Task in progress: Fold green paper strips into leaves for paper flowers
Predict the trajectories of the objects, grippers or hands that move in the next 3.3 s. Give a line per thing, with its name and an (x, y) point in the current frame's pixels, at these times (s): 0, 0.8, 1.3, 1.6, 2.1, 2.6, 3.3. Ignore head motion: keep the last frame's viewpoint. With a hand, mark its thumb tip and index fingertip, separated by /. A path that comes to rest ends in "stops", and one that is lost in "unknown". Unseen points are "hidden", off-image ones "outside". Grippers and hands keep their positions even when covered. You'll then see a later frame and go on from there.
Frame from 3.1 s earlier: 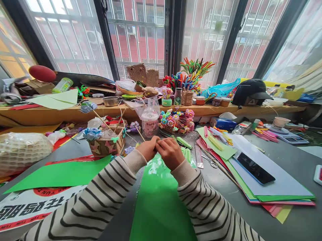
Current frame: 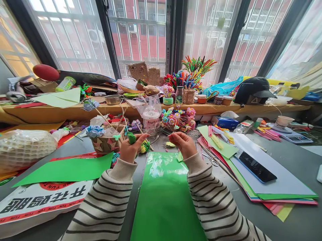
bunch of folded green paper leaves: hidden hidden (132, 137) (131, 137) (141, 146) (142, 147) (154, 138)
right hand: (174, 135)/(172, 136) (180, 133)/(179, 136) (183, 136)/(181, 138) (191, 130)/(189, 131) (182, 136)/(180, 131) (174, 136)/(173, 139) (170, 138)/(168, 139)

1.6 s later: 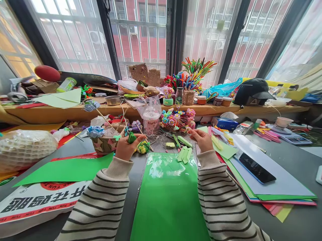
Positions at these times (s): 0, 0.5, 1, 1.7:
bunch of folded green paper leaves: (131, 138) (141, 146) (143, 148) (154, 139)
left hand: (144, 137)/(144, 137) (149, 144)/(152, 141) (152, 145)/(152, 140) (158, 141)/(157, 142)
right hand: (190, 130)/(188, 132) (182, 136)/(180, 132) (174, 136)/(173, 139) (170, 139)/(168, 140)

